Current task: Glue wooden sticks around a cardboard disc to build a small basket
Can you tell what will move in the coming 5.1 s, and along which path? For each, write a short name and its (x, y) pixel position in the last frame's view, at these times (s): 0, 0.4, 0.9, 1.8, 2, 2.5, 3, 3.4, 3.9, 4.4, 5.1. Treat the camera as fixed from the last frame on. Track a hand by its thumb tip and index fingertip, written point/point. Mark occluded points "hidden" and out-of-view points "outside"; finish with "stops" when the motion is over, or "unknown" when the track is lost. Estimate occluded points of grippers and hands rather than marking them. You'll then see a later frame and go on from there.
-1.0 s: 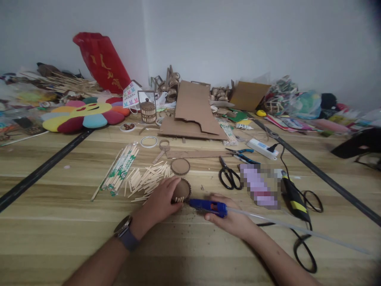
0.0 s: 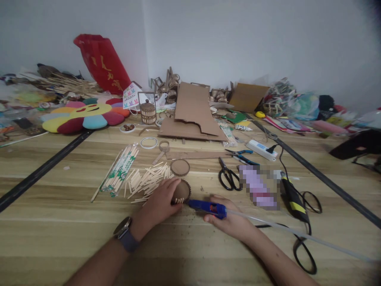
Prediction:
blue hot glue gun: (210, 208) (213, 202) (212, 195) (212, 182) stops
short wooden stick: hidden hidden hidden (175, 195) (182, 198) (186, 202) stops
left hand: (178, 203)/(183, 180) (179, 204)/(183, 180) (159, 180)/(162, 177) (177, 186)/(174, 188) (185, 196)/(182, 197) (179, 214)/(180, 179) (179, 211)/(183, 181) (179, 209)/(184, 182) (178, 207)/(184, 184) (181, 208)/(185, 185) (180, 206)/(185, 180)
right hand: (203, 217)/(210, 217) (203, 208)/(208, 210) unknown

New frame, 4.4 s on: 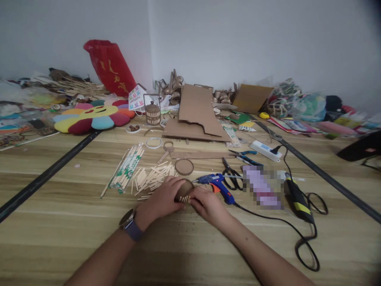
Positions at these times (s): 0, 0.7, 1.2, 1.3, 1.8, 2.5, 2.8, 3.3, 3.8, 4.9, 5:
blue hot glue gun: (216, 182) (216, 181) (216, 179) (219, 175) (232, 166) (229, 196) (220, 205) (216, 208) stops
left hand: (185, 207)/(189, 184) (184, 204)/(189, 179) (192, 199)/(199, 189) (193, 199)/(199, 191) (196, 199)/(198, 193) (184, 207)/(190, 179) (186, 207)/(190, 181) (184, 202)/(189, 181) stops
right hand: (190, 199)/(188, 203) (219, 187)/(221, 188) (221, 186)/(220, 186) (224, 182)/(223, 182) (229, 176)/(234, 175) (219, 206)/(219, 204) (212, 211)/(211, 208) (208, 213)/(213, 216) stops

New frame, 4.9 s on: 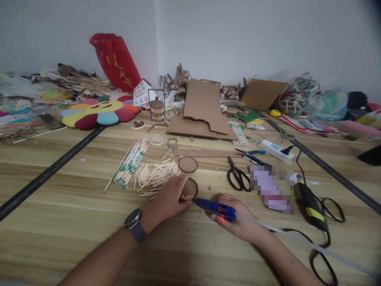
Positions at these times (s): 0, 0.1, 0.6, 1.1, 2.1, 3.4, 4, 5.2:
blue hot glue gun: (219, 210) (219, 210) (219, 209) (229, 187) (219, 182) stops
left hand: (186, 200)/(191, 177) (186, 200)/(191, 177) (186, 200)/(191, 177) (191, 206)/(190, 175) (160, 180)/(161, 183) (187, 212)/(188, 177) (186, 206)/(189, 180) (185, 205)/(190, 181)
right hand: (210, 213)/(215, 217) (210, 213)/(216, 217) (210, 213)/(216, 217) (220, 192)/(220, 194) (229, 187)/(226, 185) (196, 200)/(194, 203) stops

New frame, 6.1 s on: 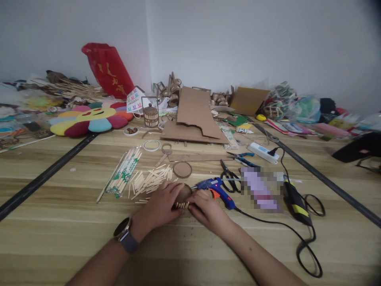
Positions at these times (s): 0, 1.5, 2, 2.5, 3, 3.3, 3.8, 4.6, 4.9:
blue hot glue gun: (215, 186) (224, 189) (214, 204) (211, 208) stops
left hand: (180, 208)/(186, 187) (179, 204)/(183, 180) stops
right hand: (190, 206)/(185, 206) (217, 198)/(221, 192) (210, 211)/(209, 212) (207, 212)/(207, 216) (205, 212)/(207, 216) (205, 212)/(207, 216) (205, 211)/(206, 215) stops

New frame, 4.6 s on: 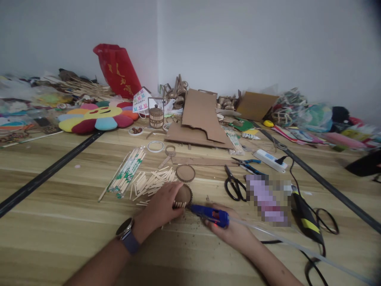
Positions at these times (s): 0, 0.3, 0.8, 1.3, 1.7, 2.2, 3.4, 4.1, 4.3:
blue hot glue gun: (213, 215) (213, 215) (222, 190) (219, 190) (218, 191) (216, 191) (218, 193) stops
right hand: (207, 218)/(207, 222) (207, 219)/(206, 221) (219, 198)/(220, 197) (220, 198)/(224, 203) (222, 198)/(222, 196) (224, 195)/(223, 194) (193, 209)/(191, 209) (192, 213)/(189, 214) (191, 212)/(188, 214)

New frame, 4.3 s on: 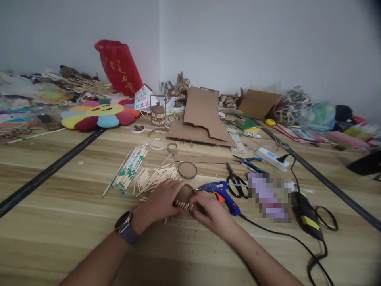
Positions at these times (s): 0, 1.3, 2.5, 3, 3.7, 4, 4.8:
blue hot glue gun: (220, 190) (220, 190) (229, 176) (227, 188) (215, 205) (213, 206) (212, 207)
left hand: (180, 210)/(187, 185) (179, 209)/(188, 188) (181, 207)/(189, 178) (181, 204)/(186, 177) stops
right hand: (193, 208)/(190, 209) (193, 207)/(191, 201) (224, 192)/(225, 187) (216, 201)/(215, 199) (208, 210)/(209, 212) (207, 212)/(209, 214) (204, 213)/(206, 212)

